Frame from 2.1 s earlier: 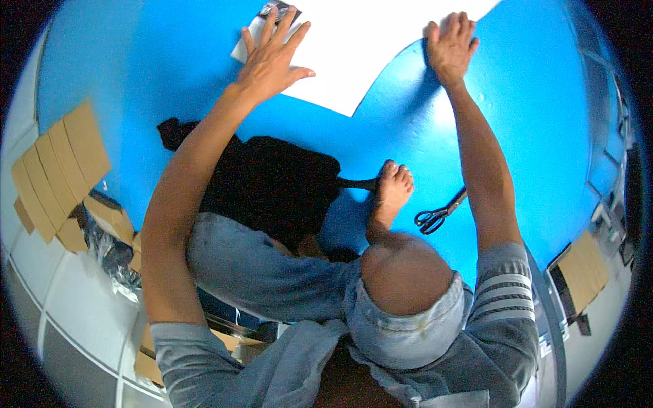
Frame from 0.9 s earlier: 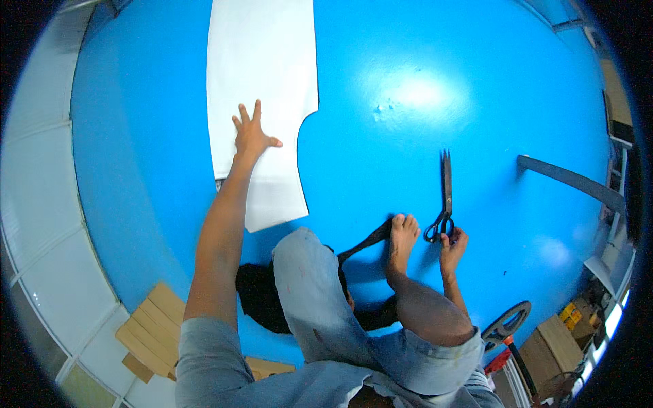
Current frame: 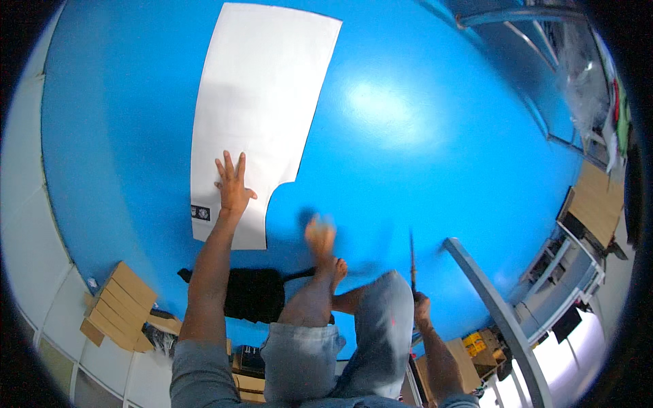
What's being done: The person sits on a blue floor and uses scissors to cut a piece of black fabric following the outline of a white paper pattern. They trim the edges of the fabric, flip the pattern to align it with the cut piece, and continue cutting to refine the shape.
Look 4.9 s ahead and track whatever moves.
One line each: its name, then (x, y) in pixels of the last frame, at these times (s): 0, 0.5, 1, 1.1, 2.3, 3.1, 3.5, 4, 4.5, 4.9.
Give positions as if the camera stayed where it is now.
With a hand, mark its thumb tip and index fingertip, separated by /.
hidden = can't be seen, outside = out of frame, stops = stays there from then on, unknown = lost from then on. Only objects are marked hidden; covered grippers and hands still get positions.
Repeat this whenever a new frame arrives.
large black-handled scissors: (413, 273) (342, 70) (262, 62) (261, 55) (420, 66) (405, 56) stops
left hand: (254, 194)/(244, 154) (260, 203)/(249, 168) (259, 202)/(241, 167) (253, 194)/(234, 164) (300, 69)/(258, 55) (296, 71)/(256, 55) unknown
right hand: (407, 296)/(409, 301) (388, 102)/(375, 84) (297, 65)/(297, 57) (295, 66)/(297, 56) (441, 79)/(434, 85) (429, 71)/(429, 71) (427, 71)/(432, 74) (425, 71)/(430, 73) stops

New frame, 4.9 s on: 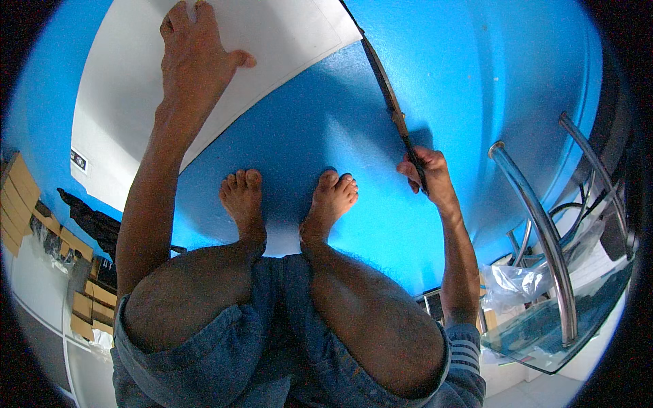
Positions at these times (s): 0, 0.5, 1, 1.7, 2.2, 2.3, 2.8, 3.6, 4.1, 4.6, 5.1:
large black-handled scissors: (399, 119) (402, 120) (402, 118) (402, 121) (403, 118) (402, 118) (400, 112) (391, 112) (393, 107) (378, 112) (375, 119)
right hand: (398, 165)/(406, 170) (398, 167)/(407, 171) (398, 166)/(410, 172) (402, 167)/(406, 173) (403, 168)/(413, 173) (403, 168)/(412, 173) (401, 161)/(410, 166) (397, 164)/(402, 166) (393, 159)/(402, 165) (377, 159)/(382, 165) (371, 169)/(377, 171)

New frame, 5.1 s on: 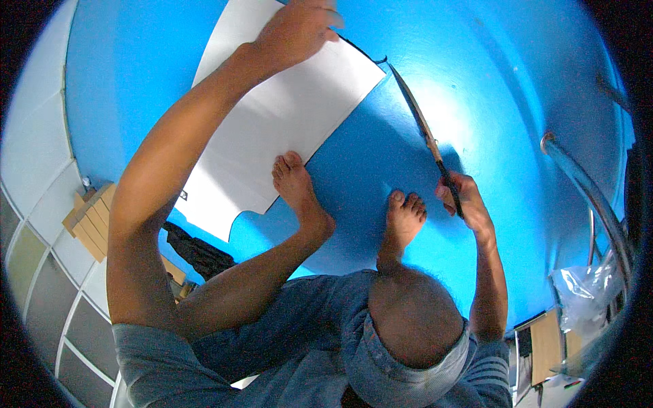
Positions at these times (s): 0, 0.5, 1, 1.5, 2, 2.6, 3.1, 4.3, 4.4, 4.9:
large black-handled scissors: (432, 144) (433, 144) (445, 146) (442, 144) (442, 146) (445, 145) (447, 132) (447, 130) (446, 126) (439, 117)
left hand: (338, 36)/(335, 28) (339, 35)/(340, 34) (334, 37)/(337, 40) (353, 53)/(353, 43) (374, 49)/(378, 45) (380, 38)/(374, 28) (315, 158)/(307, 155) (315, 167)/(309, 164) (315, 167)/(309, 165) (371, 62)/(367, 55)
right hand: (435, 189)/(442, 191) (435, 194)/(442, 194) (450, 197)/(457, 192) (450, 196)/(454, 195) (446, 197)/(454, 192) (448, 193)/(453, 192) (450, 185)/(464, 176) (448, 183)/(464, 172) (449, 180)/(463, 170) (461, 163)/(463, 163)

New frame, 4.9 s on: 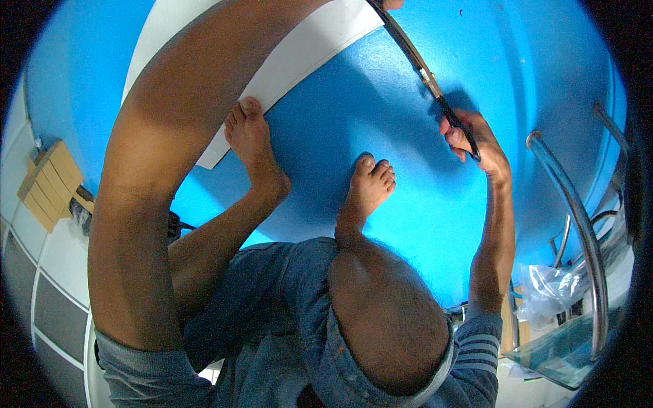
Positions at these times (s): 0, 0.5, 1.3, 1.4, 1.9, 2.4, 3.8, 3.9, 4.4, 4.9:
large black-handled scissors: (428, 80) (425, 79) (425, 81) (425, 81) (424, 84) (423, 76) (453, 100) (453, 98) (441, 98) (435, 98)
white paper pattern: (281, 66) (281, 66) (281, 66) (281, 66) (281, 66) (281, 66) (281, 66) (281, 66) (281, 66) (214, 61)
left hand: (363, 5)/outside (275, 88)/(269, 88) (261, 103)/(256, 103) (261, 108)/(256, 102) (257, 105)/(257, 108) (259, 103)/(256, 107) (358, 41)/(339, 17) (357, 44)/(339, 18) (391, 31)/(369, 15) (349, 11)/(344, 8)
right hand: (447, 133)/(446, 134) (438, 134)/(442, 134) (434, 129)/(444, 138) (434, 129)/(445, 138) (438, 133)/(442, 137) (428, 125)/(437, 130) (446, 151)/(440, 150) (445, 150)/(439, 150) (429, 145)/(430, 146) (426, 146)/(425, 147)

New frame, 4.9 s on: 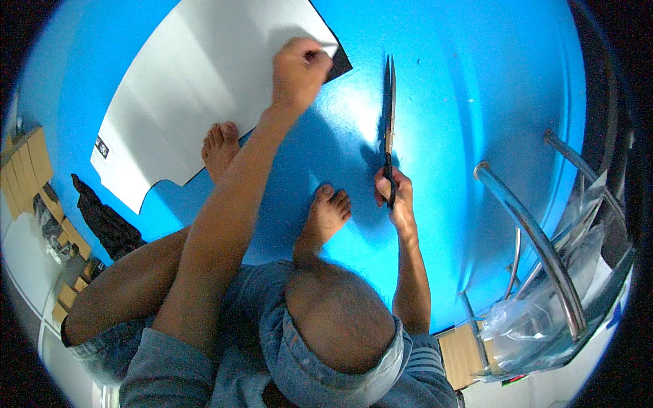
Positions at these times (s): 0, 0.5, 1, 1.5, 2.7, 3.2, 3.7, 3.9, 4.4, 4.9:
large black-handled scissors: (389, 135) (430, 146) outside outside (368, 7) (411, 99) (388, 110) (384, 99) (382, 94) (382, 93)
white paper pattern: (202, 82) (176, 101) (167, 115) (152, 131) (144, 148) stops
black fabric panel: (340, 63) (340, 63) (340, 63) (340, 63) (263, 70) (265, 71) (263, 72) (262, 73) (263, 73) (268, 75)
left hand: (321, 53)/(317, 50) (204, 102)/(200, 102) (155, 124)/(148, 120) (117, 164)/(116, 169) (339, 68)/(343, 72) (351, 66)/(347, 78) (355, 65)/(353, 77) stops
right hand: (378, 178)/(377, 180) (423, 187)/(427, 196) (337, 0)/outside (364, 29)/(371, 27) (356, 55)/(364, 56) (421, 141)/(406, 142) (412, 156)/(400, 159) (409, 144)/(399, 148) (400, 139)/(395, 143) (402, 132)/(397, 146)

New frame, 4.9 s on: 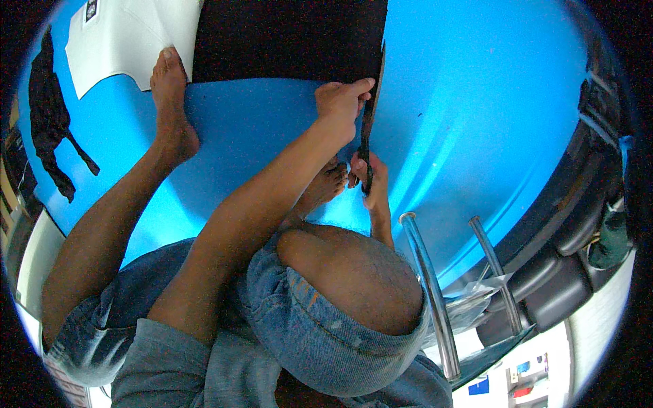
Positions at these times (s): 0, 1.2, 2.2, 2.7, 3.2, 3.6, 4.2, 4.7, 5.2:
large black-handled scissors: (369, 114) (368, 115) (365, 117) (372, 107) (376, 96) (376, 95) (375, 96) (374, 97) (381, 123)
right hand: (365, 155)/(353, 163) (355, 156)/(348, 163) (352, 157)/(346, 161) (369, 148)/(358, 158) (361, 134)/(361, 148) (359, 134)/(359, 147) (355, 134)/(357, 148) (354, 134)/(357, 147) (366, 161)/(357, 156)

